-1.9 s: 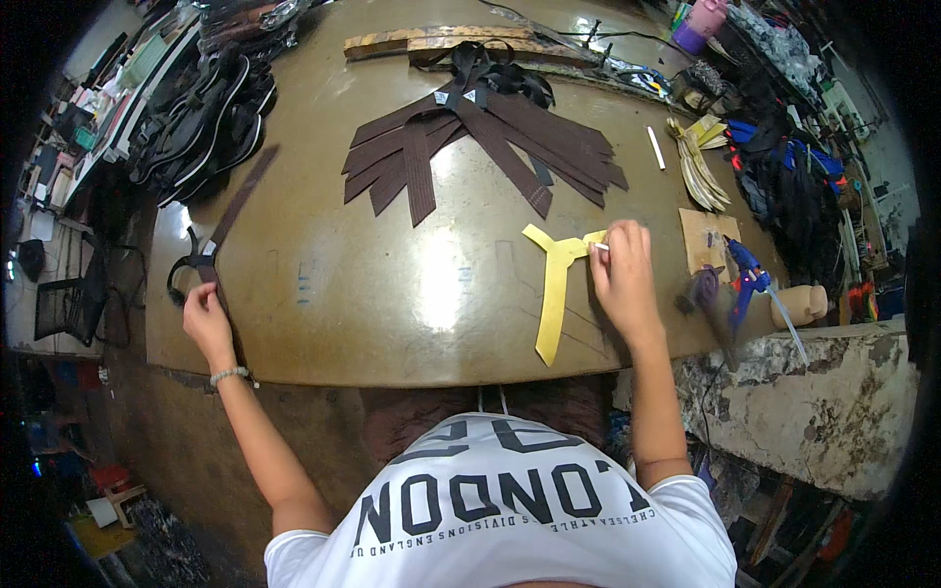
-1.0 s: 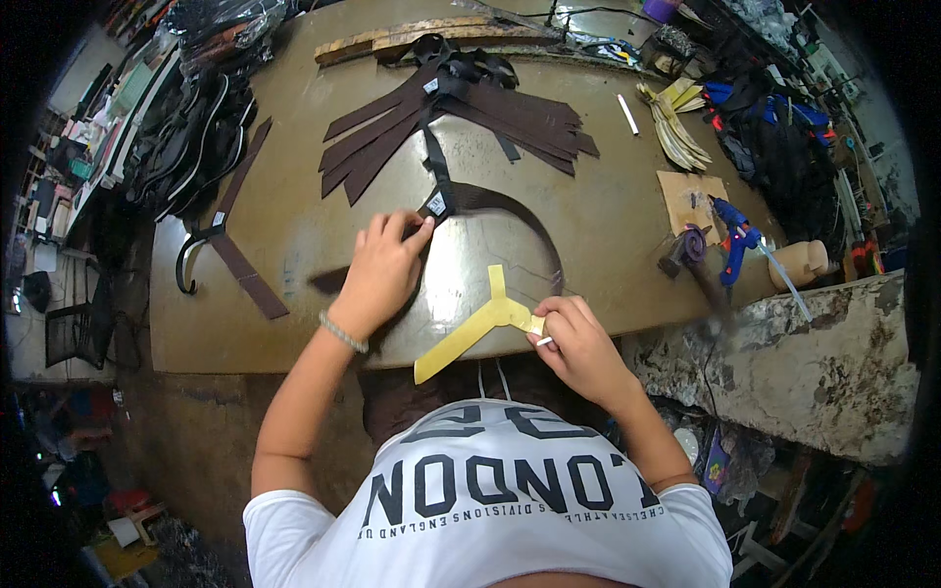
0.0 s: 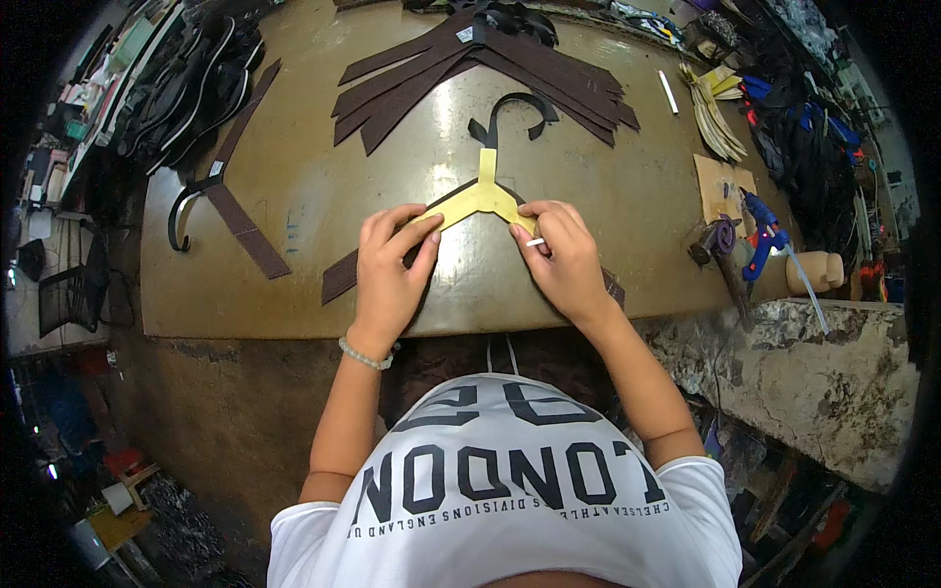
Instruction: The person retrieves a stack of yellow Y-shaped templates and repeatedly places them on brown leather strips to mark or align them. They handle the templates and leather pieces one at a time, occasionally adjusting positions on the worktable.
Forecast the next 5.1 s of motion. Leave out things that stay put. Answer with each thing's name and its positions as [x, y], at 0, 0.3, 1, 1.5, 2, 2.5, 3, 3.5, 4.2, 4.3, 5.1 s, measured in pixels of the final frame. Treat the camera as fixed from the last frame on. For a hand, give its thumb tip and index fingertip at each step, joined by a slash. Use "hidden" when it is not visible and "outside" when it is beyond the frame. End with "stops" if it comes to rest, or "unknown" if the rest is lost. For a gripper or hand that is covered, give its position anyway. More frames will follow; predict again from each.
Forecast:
short white marking stick: [535, 243] [530, 240] [598, 246] [588, 266] [545, 208] [497, 152] [500, 147] [479, 160] hidden hidden [534, 213]
brown Y-shaped strap with black loop: [473, 184] [485, 206] [511, 203] [515, 203] [520, 206] [361, 267] [359, 271] [359, 270] [370, 273] [372, 273] [349, 275]
left hand: [435, 238]/[436, 219] [434, 237]/[436, 218] [526, 234]/[481, 178] [552, 250]/[478, 182] [554, 253]/[479, 183] [559, 257]/[494, 177] [558, 263]/[494, 181] [530, 247]/[481, 203] [491, 299]/[468, 246] [494, 305]/[472, 251] [463, 240]/[436, 201]
right hand: [518, 235]/[528, 224] [516, 233]/[527, 223] [603, 245]/[602, 258] [582, 271]/[587, 262] [572, 291]/[575, 277] [518, 163]/[506, 149] [516, 172]/[500, 152] [488, 166]/[489, 158] [416, 249]/[405, 233] [414, 251]/[404, 234] [521, 227]/[537, 203]

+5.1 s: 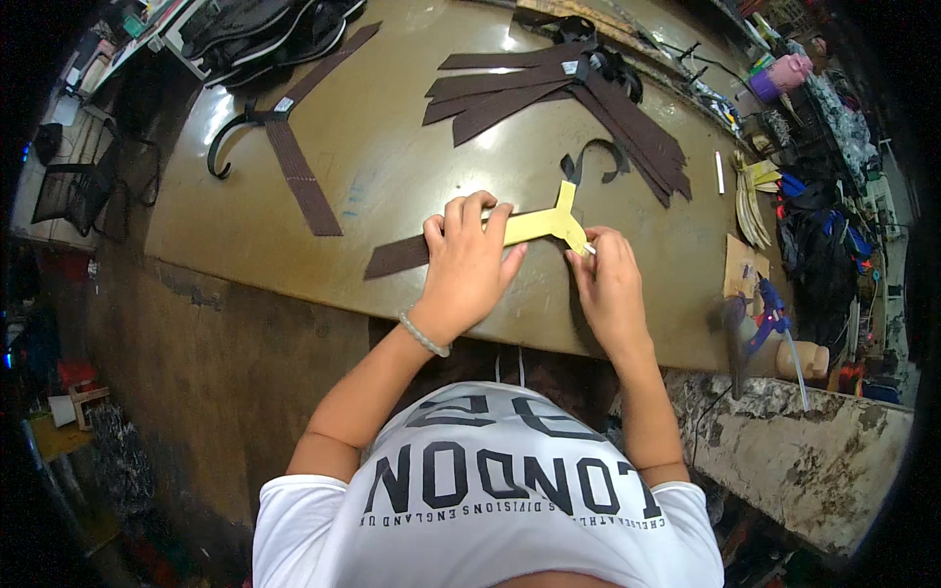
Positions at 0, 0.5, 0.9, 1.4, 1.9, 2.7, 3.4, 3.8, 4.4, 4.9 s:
yellow Y-shaped template: [560, 222] [657, 261] [647, 247] [601, 273] [617, 275] [618, 275] [559, 225] [558, 217] [554, 218] [538, 214]
short white marking stick: [590, 248] [649, 257] [689, 264] [623, 310] [656, 354] [643, 295] [579, 261] [582, 250] [589, 279] [630, 294]
brown Y-shaped strap with black loop: [400, 256] [432, 88] [344, 79] [275, 132] stops
brown Y-shaped strap with black loop: [572, 69] [572, 69] [572, 69] [591, 75] [550, 195] [553, 198] [549, 208] [555, 229] [550, 232] [418, 242]
left hand: [520, 254]/[506, 211] [374, 104]/[364, 103] [355, 92]/[340, 75] [581, 84]/[585, 64] [537, 218]/[548, 200] [523, 219]/[553, 173] [507, 252]/[514, 229] [509, 243]/[515, 222] [505, 252]/[511, 223] [574, 268]/[558, 205]
right hand: [575, 258]/[594, 240] [655, 270]/[666, 294] [658, 266]/[680, 262] [609, 312]/[627, 296] [618, 343]/[638, 353] [631, 303]/[644, 289] [569, 258]/[582, 242] [566, 250]/[582, 233] [573, 273]/[590, 268] [627, 293]/[626, 296]

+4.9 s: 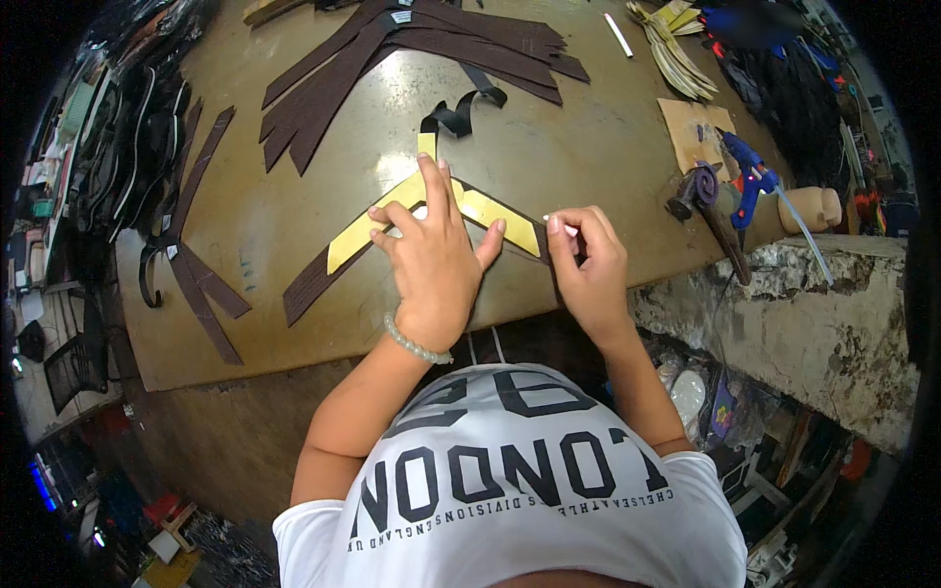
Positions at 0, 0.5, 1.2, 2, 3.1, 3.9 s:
yellow Y-shaped template: [416, 188] [418, 189] [421, 186] [419, 188] [415, 192] [390, 199]
short white marking stick: [557, 223] [542, 239] [433, 118] [418, 134] hidden hidden
brown Y-shaped strap with black loop: [309, 285] [310, 288] [315, 289] [319, 285] [332, 273] [318, 283]
left hand: [486, 221]/[431, 167] [512, 224]/[430, 165] [519, 229]/[441, 177] [524, 227]/[449, 174] [436, 277]/[412, 242] [419, 270]/[386, 222]
right hand: [552, 225]/[554, 227] [533, 240]/[540, 236] [438, 124]/[434, 116] [432, 130]/[433, 123] [342, 241]/[352, 232] [417, 176]/[428, 159]

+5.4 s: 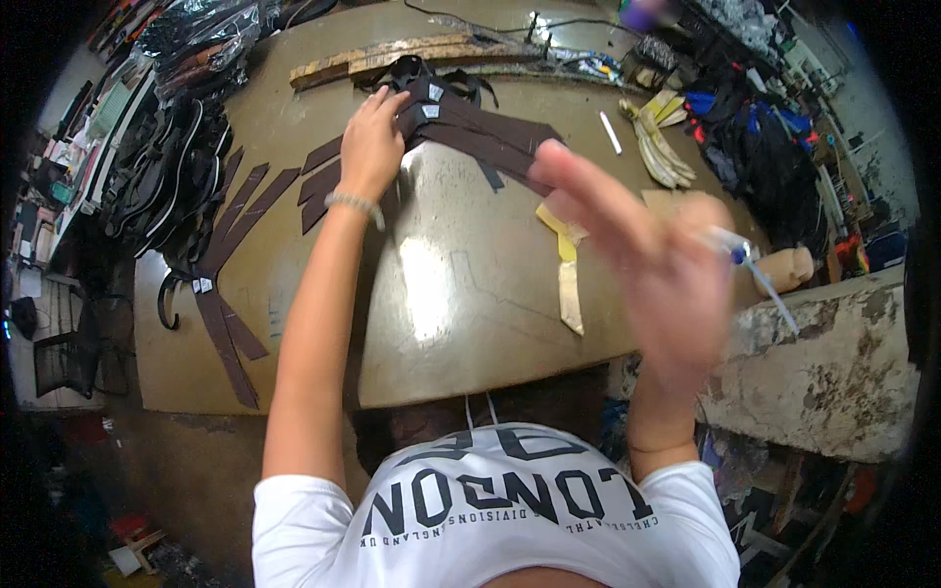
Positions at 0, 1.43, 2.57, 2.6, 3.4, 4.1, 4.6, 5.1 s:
yellow Y-shaped template: [566, 240] [432, 311] [447, 256] [449, 260] [461, 269] [448, 268] [448, 269] [460, 266]
short white marking stick: [723, 237] hidden [478, 272] [480, 280] [499, 292] [565, 316] [551, 332] [459, 223]
brown Y-shaped strap with black loop: [428, 112] [381, 256] [577, 295] [580, 309] [349, 354] stops
left hand: [387, 129]/[398, 99] [382, 237]/[397, 218] [431, 296]/[431, 272] [430, 299]/[430, 276] [452, 317]/[445, 290] [526, 315]/[459, 255] [531, 321]/[460, 256] [538, 326]/[474, 261]
right hand: [605, 285]/[589, 236] [470, 321]/[470, 307] [479, 278]/[479, 254] [481, 285]/[481, 262] [493, 298]/[496, 280] [559, 316]/[562, 309] [561, 337]/[562, 333] [472, 223]/[467, 217]

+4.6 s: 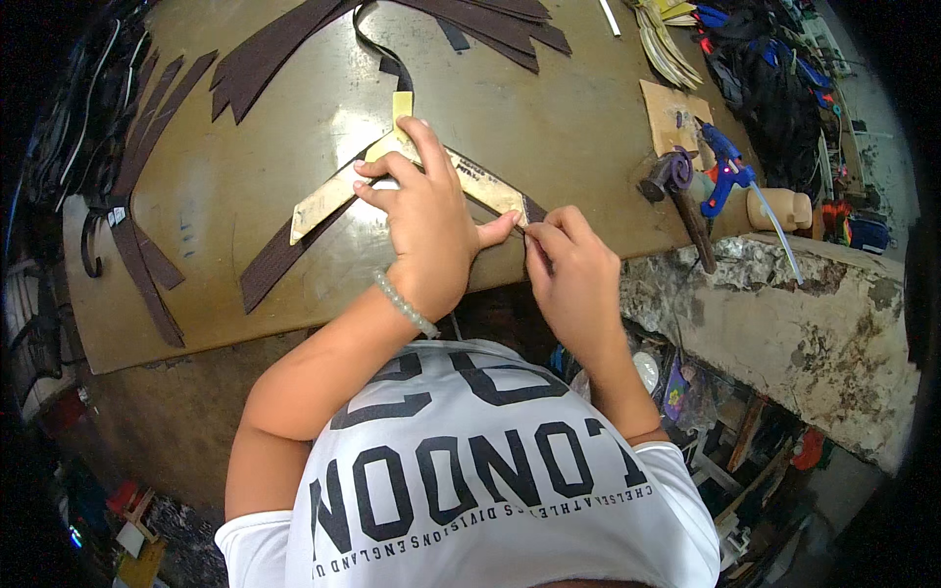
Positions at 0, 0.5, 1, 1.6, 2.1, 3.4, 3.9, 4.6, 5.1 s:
yellow Y-shaped template: [394, 147] [409, 143] [411, 141] [402, 143] [415, 130] [455, 113] [471, 111] [423, 168] [346, 145]
short white marking stick: [522, 228] [405, 90] [414, 89] [390, 108] [309, 208] [500, 139] [534, 133] [471, 147] [390, 147]
brown Y-shaped strap with black loop: [269, 268] [285, 265] [287, 265] [267, 275] [299, 245] [437, 154] [124, 206] stops
brown Y-shaped strap with black loop: outside outside outside outside outside outside outside outside [360, 168]
left hand: [496, 212]/[408, 131] [504, 218]/[426, 138] [504, 219]/[426, 141] [344, 226]/[342, 193] [430, 255]/[365, 206] [388, 161]/[382, 126] [111, 235]/[101, 236] [345, 11]/outside [308, 195]/[299, 166]
right hand: [535, 235]/[535, 230] [426, 90]/[420, 82] [452, 97]/[426, 85] [410, 114]/[410, 103] [329, 196]/[328, 185] [484, 163]/[496, 135] [513, 156]/[529, 127] [477, 187]/[483, 169] [419, 177]/[406, 148]

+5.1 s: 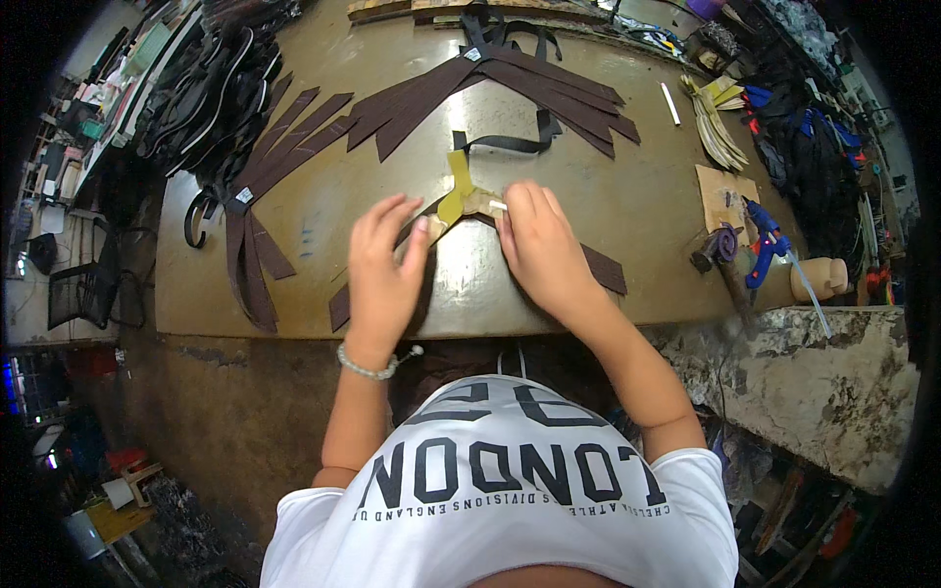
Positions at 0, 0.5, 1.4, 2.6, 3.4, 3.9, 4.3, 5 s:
short white marking stick: [498, 206] [513, 239] [603, 247] [564, 244] [553, 321] [528, 312] [471, 162] hidden
brown Y-shaped strap with black loop: [478, 216] [464, 223] [354, 289] stops
left hand: [426, 231]/[423, 207] [433, 245]/[436, 225] [527, 240]/[467, 195] [545, 257]/[468, 194] [546, 257]/[468, 193] [543, 255]/[467, 193] [547, 263]/[478, 207] [547, 272]/[475, 204]
right hand: [517, 234]/[510, 209] [507, 247]/[508, 221] [616, 248]/[601, 263] [572, 257]/[572, 245] [612, 271]/[614, 263] [540, 327]/[546, 314] [490, 169]/[480, 161] [485, 189]/[481, 176]

